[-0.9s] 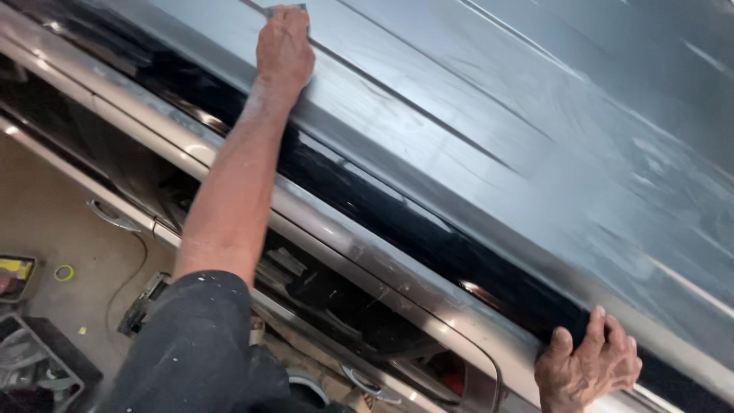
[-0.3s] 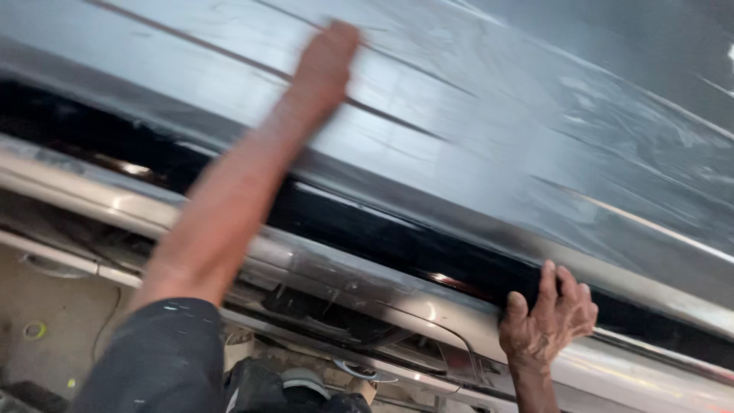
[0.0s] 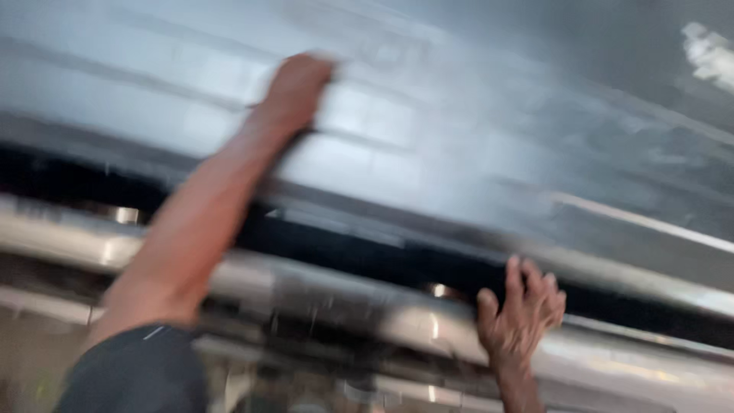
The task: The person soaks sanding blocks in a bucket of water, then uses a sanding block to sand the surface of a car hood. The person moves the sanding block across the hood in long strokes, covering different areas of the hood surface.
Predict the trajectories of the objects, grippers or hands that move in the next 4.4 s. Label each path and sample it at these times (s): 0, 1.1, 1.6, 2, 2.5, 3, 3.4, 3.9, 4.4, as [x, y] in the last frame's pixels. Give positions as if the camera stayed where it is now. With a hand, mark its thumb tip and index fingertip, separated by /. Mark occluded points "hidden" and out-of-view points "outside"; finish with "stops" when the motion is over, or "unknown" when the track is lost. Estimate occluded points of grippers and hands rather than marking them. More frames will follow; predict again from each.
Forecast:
small gray sanding block: [321, 65] [348, 52] [369, 32] [438, 44] [433, 53] [399, 38] [297, 14] [281, 8] [297, 46]
left hand: [324, 85]/[330, 81] [359, 64]/[367, 60] [378, 43]/[388, 29] [430, 61]/[437, 56] [419, 65]/[429, 53] [398, 61]/[397, 31] [323, 49]/[327, 33] [317, 35]/[323, 28] [316, 66]/[327, 63]

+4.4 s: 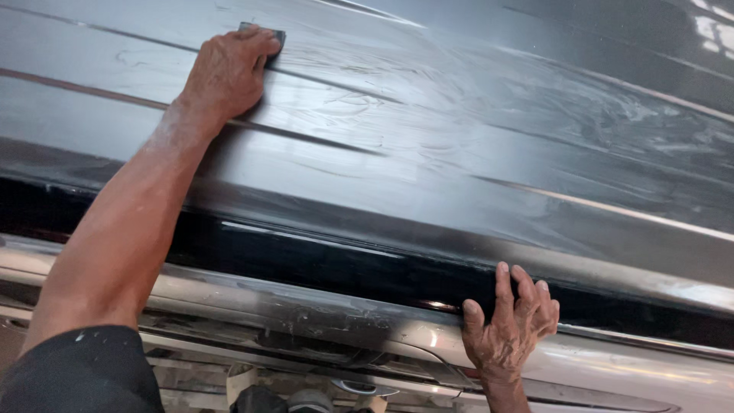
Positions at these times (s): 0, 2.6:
left hand: [285, 60]/[298, 56] [330, 59]/[331, 33]

